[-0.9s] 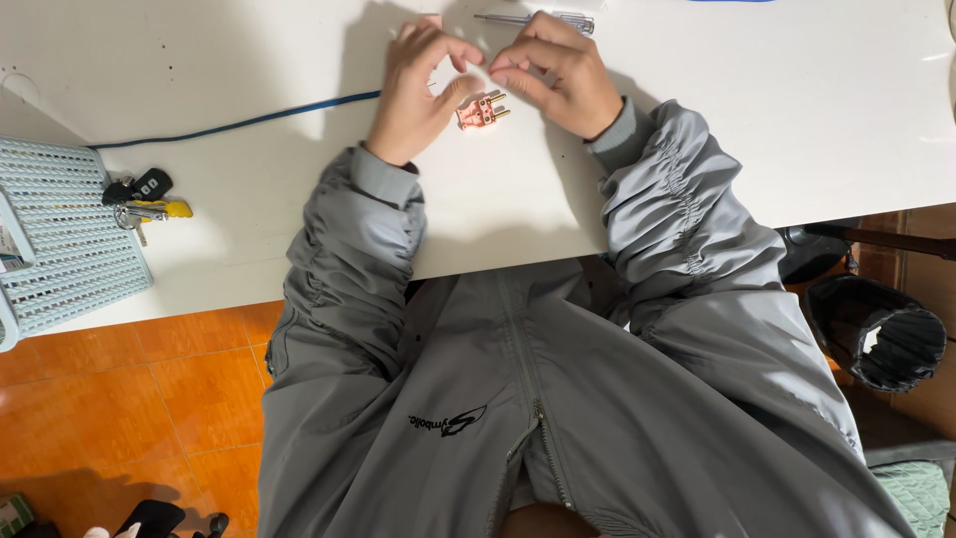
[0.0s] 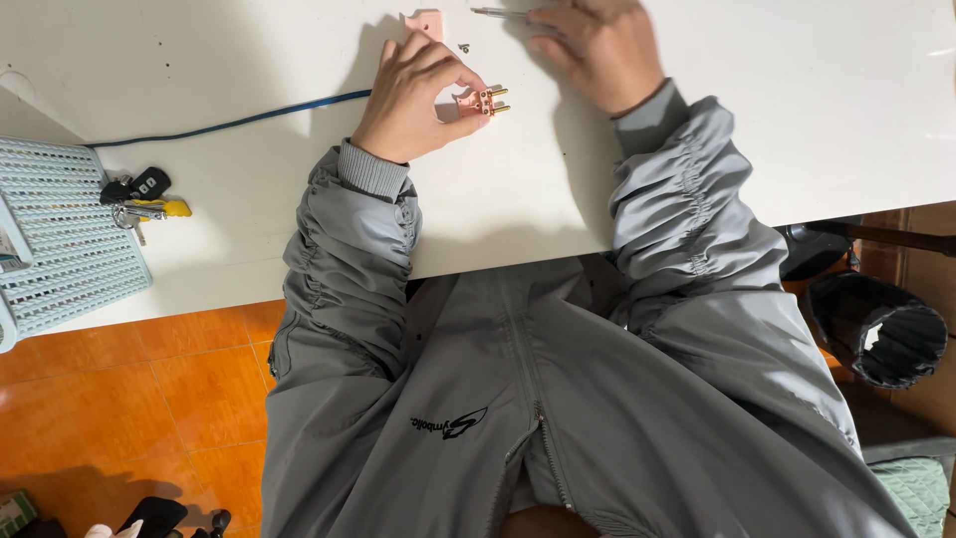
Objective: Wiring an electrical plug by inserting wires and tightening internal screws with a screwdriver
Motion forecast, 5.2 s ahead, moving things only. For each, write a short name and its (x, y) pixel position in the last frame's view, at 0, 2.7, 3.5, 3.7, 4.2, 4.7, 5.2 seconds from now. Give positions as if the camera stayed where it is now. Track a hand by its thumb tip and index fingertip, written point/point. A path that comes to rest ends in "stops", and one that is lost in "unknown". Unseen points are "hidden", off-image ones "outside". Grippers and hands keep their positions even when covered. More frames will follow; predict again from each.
clear-handled screwdriver: (535, 15) hidden (552, 21) (535, 39) (524, 42) (512, 65) (509, 59)
left hand: (485, 117)/(476, 97) (492, 95)/(477, 93) (494, 107)/(483, 85) (501, 105)/(476, 89) stops

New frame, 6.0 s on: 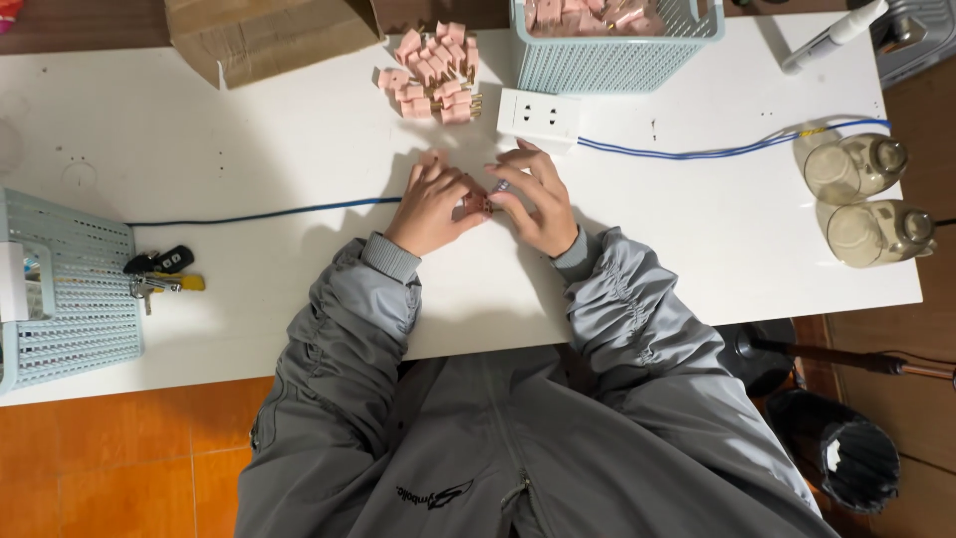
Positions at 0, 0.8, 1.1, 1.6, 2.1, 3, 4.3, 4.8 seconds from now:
pink plug body with brass prongs: (480, 205) (479, 204) (482, 201) (487, 201) (487, 201) (484, 201) (432, 132) (437, 138)
pink plug cover: (433, 157) (433, 157) (434, 157) (436, 156) (472, 187) (478, 200) (429, 137) (435, 141)
clear-handled screwdriver: (500, 188) (500, 190) (514, 179) (543, 162) (544, 161) (513, 189) (497, 192) (494, 190)
left hand: (485, 216)/(475, 195) (486, 216)/(481, 194) (491, 215)/(476, 197) (434, 165)/(432, 140) (477, 203)/(467, 179) (471, 216)/(466, 186) (420, 138)/(422, 120) (423, 140)/(426, 121)
right hand: (493, 194)/(488, 167) (497, 195)/(487, 170) (508, 183)/(508, 155) (525, 164)/(523, 134) (526, 154)/(525, 132) (490, 209)/(491, 186) (476, 192)/(469, 179) (481, 195)/(482, 188)

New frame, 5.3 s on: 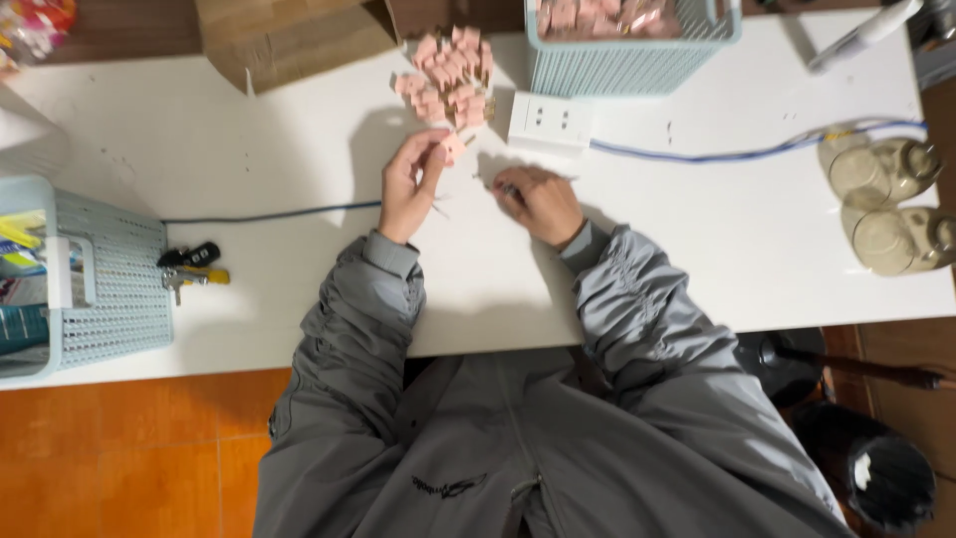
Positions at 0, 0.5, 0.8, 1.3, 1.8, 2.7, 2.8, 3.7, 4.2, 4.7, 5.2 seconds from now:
pink plug body with brass prongs: (454, 146) (453, 141) (454, 144) (467, 151) (485, 173) (451, 140) (433, 128) (473, 147) (482, 162) (484, 161) (459, 141)
pink plug cover: (451, 148) (450, 142) (452, 146) (464, 152) (484, 174) (449, 142) (431, 130) (473, 150) (483, 165) (484, 164) (457, 144)
clear-handled screwdriver: (515, 190) (509, 189) (508, 183) (508, 179) (522, 175) (521, 174) (510, 179) (498, 178) (517, 182) (519, 181) (533, 160)
left hand: (441, 149)/(444, 129) (439, 143)/(447, 129) (445, 147)/(449, 129) (456, 154)/(463, 138) (476, 173)/(488, 157) (447, 152)/(439, 132) (434, 143)/(420, 127) (472, 161)/(468, 149) (486, 175)/(492, 164) (480, 166)/(490, 160) (447, 148)/(458, 138)
right hand: (496, 194)/(498, 182) (493, 184)/(489, 182) (487, 182)/(490, 177) (489, 186)/(494, 175) (495, 173)/(499, 166) (487, 170)/(493, 158) (479, 176)/(484, 168) (477, 181)/(478, 174) (488, 173)/(487, 163) (490, 170)/(490, 161) (540, 145)/(525, 127)

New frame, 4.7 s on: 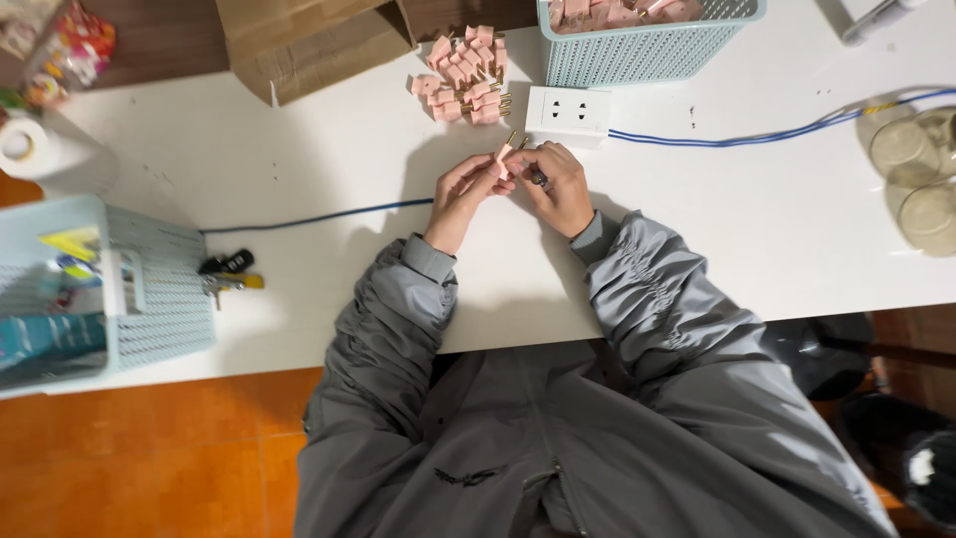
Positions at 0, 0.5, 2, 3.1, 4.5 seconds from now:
pink plug body with brass prongs: (503, 158) (477, 140) stops
pink plug cover: (503, 161) (476, 143) stops
clear-handled screwdriver: (539, 176) (553, 155) (523, 149) (526, 153) (518, 151)
left hand: (500, 164)/(509, 157) (466, 148)/(477, 137) (470, 155)/(466, 144) stops
right hand: (510, 168)/(510, 158) (559, 139)/(543, 122) (526, 155)/(521, 143) stops

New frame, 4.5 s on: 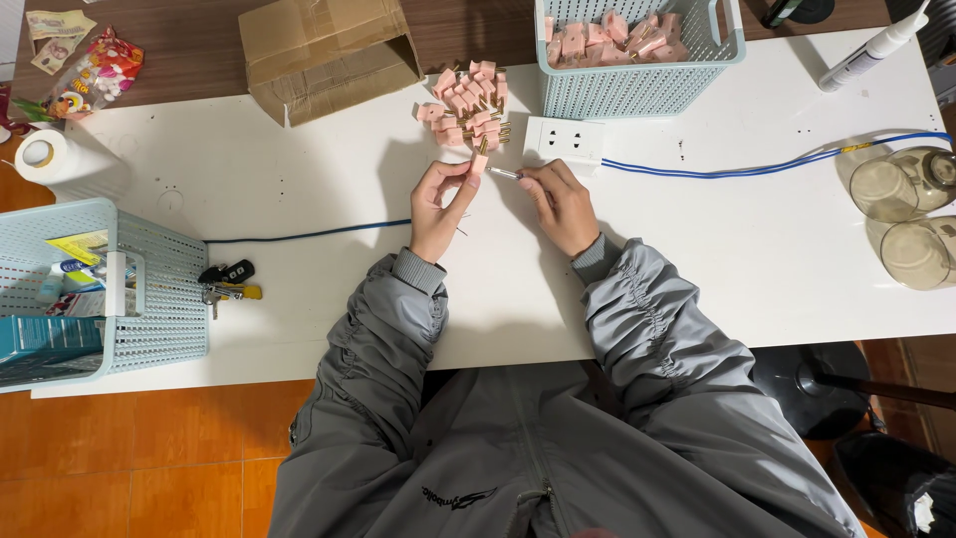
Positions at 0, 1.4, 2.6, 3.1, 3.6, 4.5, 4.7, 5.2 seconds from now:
pink plug cover: (478, 166) (457, 162) hidden hidden hidden hidden hidden hidden
clear-handled screwdriver: (517, 175) (505, 194) hidden hidden hidden (496, 166) stops
blue wire with stripped ends: (321, 232) (321, 232) (321, 232) (321, 232) (321, 232) (316, 226) (318, 221) (318, 206)
left hand: (478, 179)/(469, 167) (454, 176)/(440, 161) (315, 150)/(294, 132) (308, 149)/(280, 125) (317, 148)/(304, 130) (458, 216)/(450, 209) (453, 198)/(448, 196) (468, 174)/(451, 190)
right hand: (524, 179)/(521, 174) (503, 203)/(511, 177) unknown

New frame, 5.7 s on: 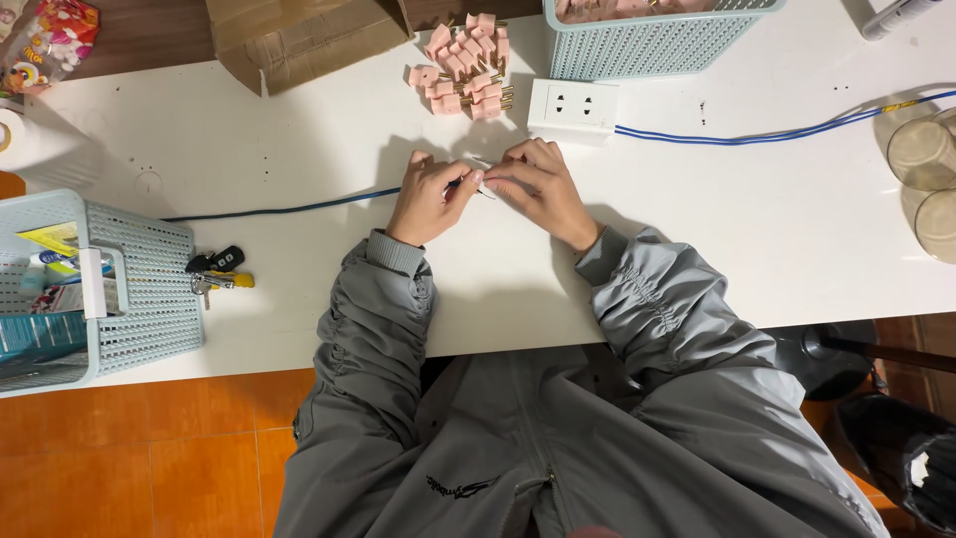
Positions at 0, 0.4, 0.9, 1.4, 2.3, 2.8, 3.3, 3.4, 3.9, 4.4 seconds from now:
clear-handled screwdriver: (487, 164) (487, 164) (487, 164) (487, 164) (487, 164) (538, 144) (579, 123) (586, 133) (536, 147) (524, 162)
blue wire with stripped ends: (306, 206) (309, 209) (310, 210) (304, 209) (301, 206) (293, 185) stops
pink two-prong plug: (487, 108) (487, 108) (487, 108) (487, 108) (487, 108) (487, 108) (488, 132) (493, 161) (497, 185) (501, 201)
left hand: (479, 175)/(467, 189) (485, 180)/(470, 197) (482, 186)/(473, 202) (476, 178)/(469, 194) (452, 161)/(454, 171) (465, 137)/(448, 109) (479, 145)/(487, 129) (482, 167)/(493, 156) (507, 197)/(498, 175) (512, 213)/(503, 194)
right hand: (488, 184)/(486, 173) (490, 188)/(490, 180) (491, 181)/(491, 178) (496, 173)/(499, 169) (494, 186)/(495, 167) (541, 156)/(548, 150) (568, 129)/(583, 127) (566, 131)/(580, 128) (543, 160)/(561, 115) (527, 172)/(538, 130)

